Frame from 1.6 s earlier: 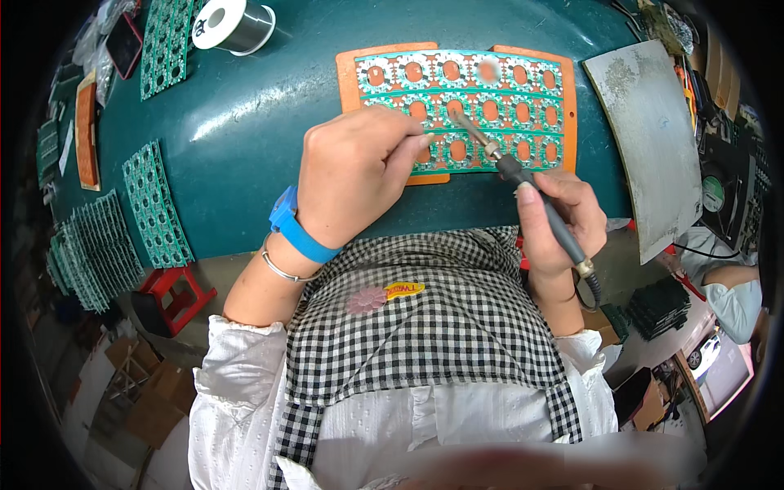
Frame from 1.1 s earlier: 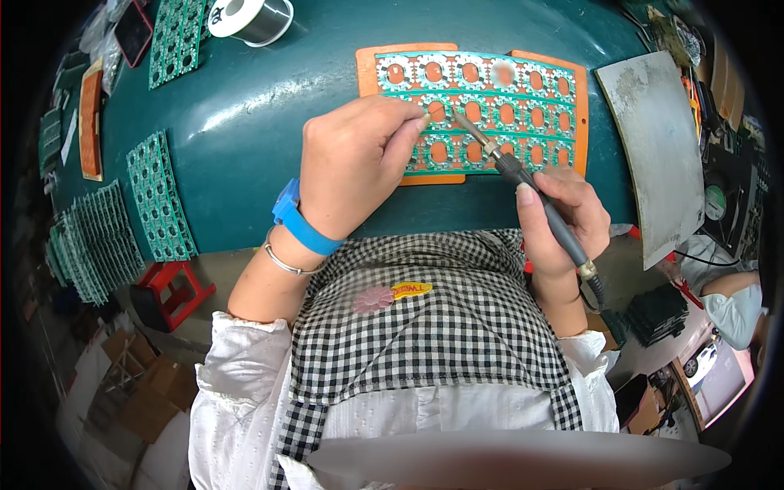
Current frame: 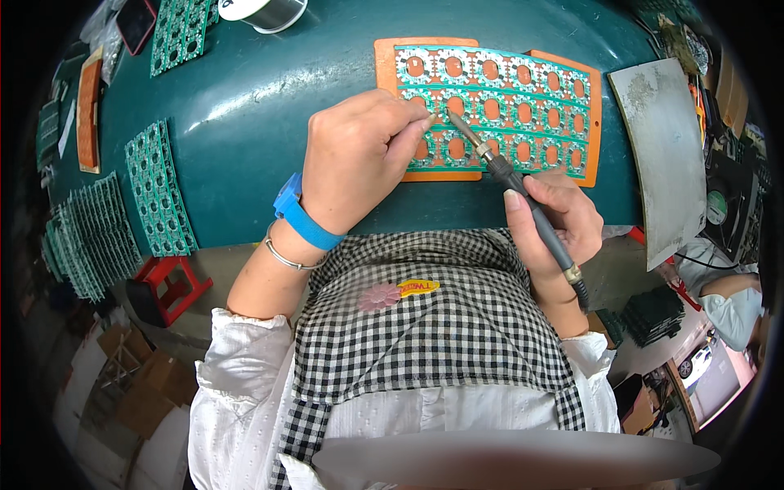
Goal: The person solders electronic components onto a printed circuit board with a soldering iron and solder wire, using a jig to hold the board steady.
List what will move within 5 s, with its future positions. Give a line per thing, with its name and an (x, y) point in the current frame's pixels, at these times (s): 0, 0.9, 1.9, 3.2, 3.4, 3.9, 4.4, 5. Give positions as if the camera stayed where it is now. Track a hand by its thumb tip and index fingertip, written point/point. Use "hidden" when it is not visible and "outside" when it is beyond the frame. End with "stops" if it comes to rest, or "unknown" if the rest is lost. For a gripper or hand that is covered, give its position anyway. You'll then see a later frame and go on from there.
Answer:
soldering iron: (512, 183) (509, 173) (486, 180) (617, 157) (724, 172) (708, 134) (520, 205) (506, 195)
piece of solder wire: (439, 115) (430, 108) (409, 114) (416, 117) (411, 124) (396, 131) (398, 123) (411, 132)
left hand: (422, 120)/(425, 111) (412, 114)/(411, 109) (394, 118)/(394, 114) (399, 125)/(392, 123) (390, 130)/(384, 128) (375, 137)/(374, 133) (372, 134)/(372, 127) (386, 140)/(385, 134)
right hand: (506, 191)/(531, 185) (501, 179)/(525, 172) (478, 188)/(503, 181) (622, 169)/(640, 168) (722, 164)/(728, 169) (705, 139)/(714, 140) (510, 222)/(543, 208) (499, 214)/(530, 201)

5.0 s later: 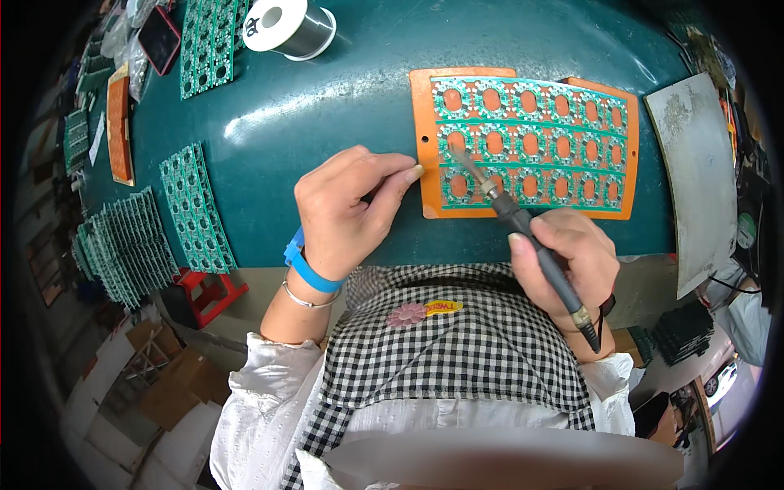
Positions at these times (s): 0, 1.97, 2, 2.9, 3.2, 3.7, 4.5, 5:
soldering iron: (519, 222) (542, 254) (542, 253) (531, 253) (545, 252) (558, 254) (557, 245) (569, 253)
piece of solder wire: (430, 163) (436, 193) (440, 192) (462, 187) (477, 190) (475, 203) (493, 179) (510, 190)
left hand: (406, 171)/(406, 165) (413, 205)/(417, 199) (417, 205)/(420, 199) (440, 203)/(444, 190) (455, 198)/(464, 187) (453, 210)/(461, 201) (471, 187)/(475, 178) (488, 196)/(501, 186)
right hand: (513, 239)/(541, 227) (537, 267)/(562, 263) (536, 266)/(562, 262) (524, 263)/(551, 259) (543, 263)/(566, 262) (555, 263)/(579, 262) (551, 255)/(577, 255) (566, 260)/(589, 261)

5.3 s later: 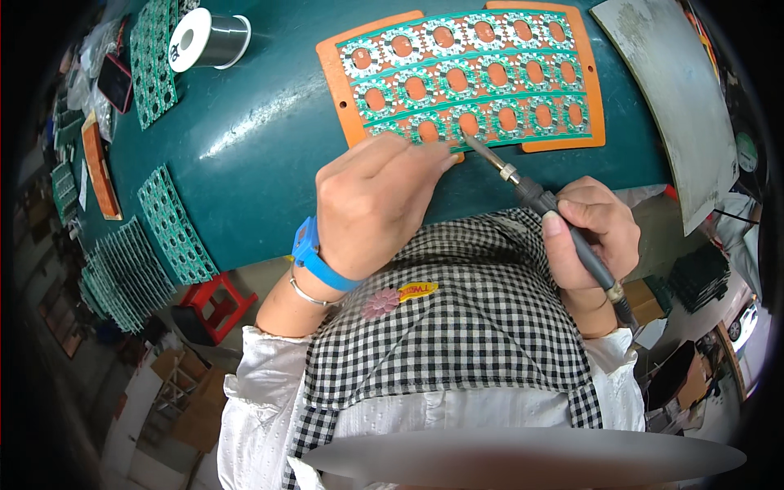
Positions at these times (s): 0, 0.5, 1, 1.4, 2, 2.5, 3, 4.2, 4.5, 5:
soldering iron: (543, 202) (564, 191) (555, 191) (568, 196) (606, 197) (572, 181) (591, 192) (602, 193) (602, 191) (599, 186)
piece of solder wire: (462, 148) (467, 132) (475, 135) (491, 136) (488, 144) (485, 121) (502, 132) (522, 124) (499, 133) (516, 125)
left hand: (441, 161)/(444, 153) (441, 144)/(445, 134) (451, 147)/(456, 135) (470, 147)/(481, 135) (460, 143)/(456, 147) (464, 128)/(468, 121) (477, 141)/(483, 132) (497, 135)/(492, 129) (466, 141)/(478, 129) (488, 135)/(498, 124)
right hand: (544, 214)/(569, 211) (567, 196)/(588, 194) (557, 199)/(582, 198) (571, 203)/(594, 203) (620, 212)/(632, 203) (578, 189)/(596, 187) (589, 196)/(608, 200) (606, 198)/(623, 198) (607, 200)/(626, 199) (601, 193)/(620, 192)

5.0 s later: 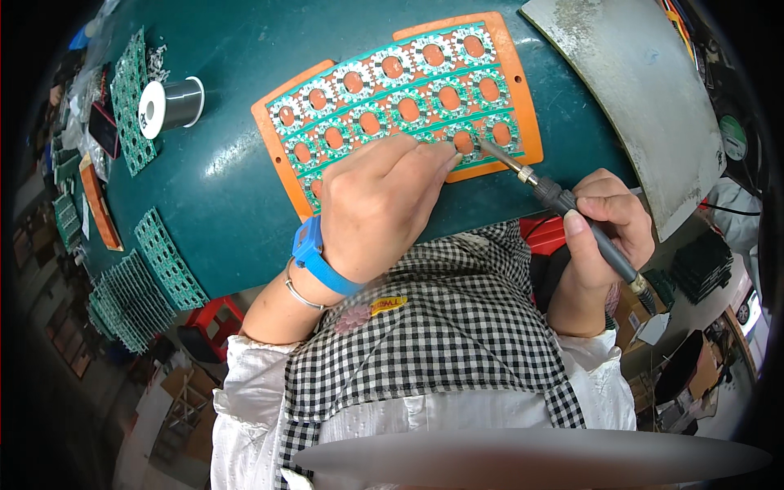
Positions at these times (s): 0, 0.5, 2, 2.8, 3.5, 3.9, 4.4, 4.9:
soldering iron: (562, 202) (550, 209) (575, 195) (674, 151) hidden hidden hidden (565, 127)
piece of solder wire: (468, 149) (460, 158) (481, 139) (351, 123) hidden hidden hidden hidden
green circuit board panel: (390, 116) (390, 116) (390, 116) (382, 111) (268, 130) (162, 226) (181, 232) (167, 254)
left hand: (441, 162)/(448, 152) (442, 174)/(442, 168) (463, 153)/(460, 148) (385, 174)/(342, 126) (289, 223)/(179, 154) (179, 240)/(142, 242) (194, 236)/(165, 246) (163, 272)/(156, 270)
right hand: (566, 210)/(586, 207) (558, 215)/(578, 213) (580, 201)/(596, 200) (682, 189)/(695, 154) unknown

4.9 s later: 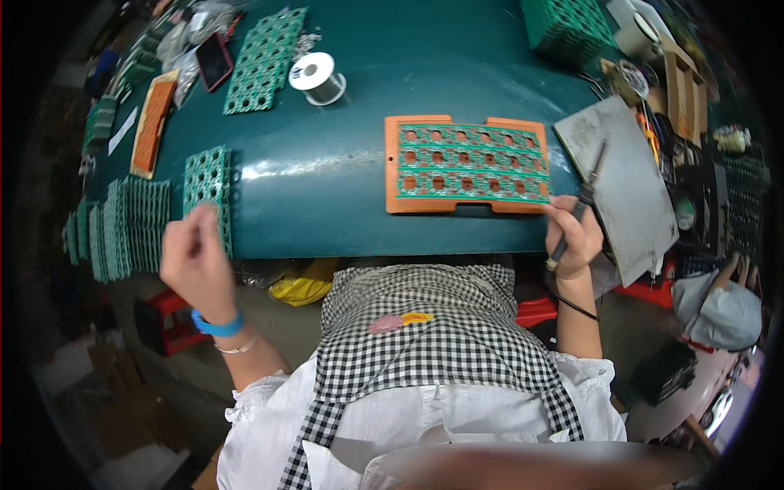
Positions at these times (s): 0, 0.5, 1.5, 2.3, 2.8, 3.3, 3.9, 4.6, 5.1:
soldering iron: (579, 208) (565, 195) (568, 193) (562, 143) (520, 123) (522, 121) (542, 120) (660, 257) (642, 269)
piece of solder wire: hidden (372, 206) (374, 206) (406, 137) hidden hidden hidden hidden hidden
gray metal plate: (622, 184) (622, 184) (622, 184) (622, 184) (622, 184) (622, 184) (622, 184) (612, 181) (601, 176)
left hand: (219, 208)/(211, 203) (392, 200)/(390, 172) (394, 206)/(392, 180) (420, 152)/(416, 127) (468, 144)/(461, 129) (451, 154)/(450, 132) (413, 151)/(408, 132) (386, 146)/(385, 132) (365, 131)/(368, 125)
right hand: (551, 203)/(557, 205) (539, 214)/(550, 204) (540, 212)/(551, 195) (541, 152)/(544, 132) (509, 147)/(508, 126) (514, 148)/(510, 128) (528, 146)/(527, 124) (639, 245)/(658, 246) (630, 248)/(648, 258)

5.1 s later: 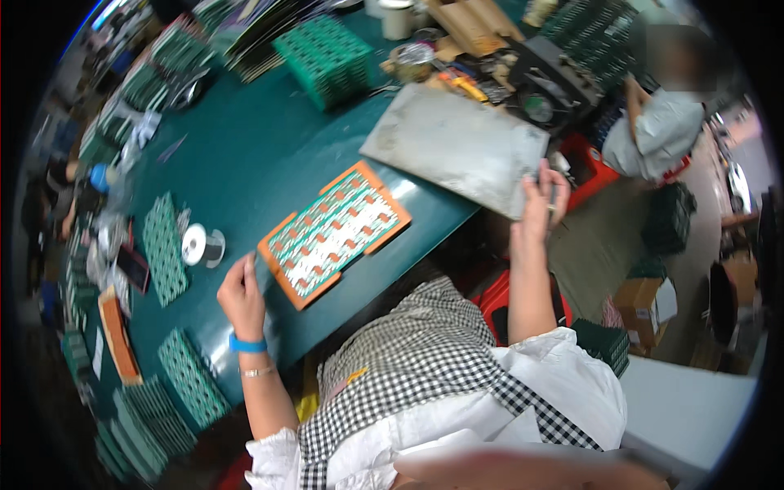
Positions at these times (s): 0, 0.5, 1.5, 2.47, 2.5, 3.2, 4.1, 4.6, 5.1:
soldering iron: (554, 184) (472, 159) (472, 153) (489, 202) (457, 208) (327, 256) (346, 243) (331, 253) (338, 250)
piece of solder wire: hidden hidden hidden (260, 274) (262, 272) (283, 255) (281, 264) (286, 250) (289, 257)
gray metal plate: (457, 147) (347, 212) (350, 231) (462, 144) stops
left hand: (251, 260)/(251, 253) (265, 255)/(262, 242) (280, 273)/(259, 251) (254, 281)/(253, 282) (256, 280)/(255, 281) (278, 264)/(276, 262) (274, 275)/(269, 274) (282, 261)/(280, 257) (283, 266)/(280, 261)
right hand: (529, 178)/(551, 170) (451, 172)/(461, 153) (453, 173)/(458, 148) (495, 219)/(484, 181) (472, 227)/(459, 190) (330, 264)/(327, 246) (349, 248)/(350, 229) (335, 264)/(331, 245) (341, 260)/(340, 240)

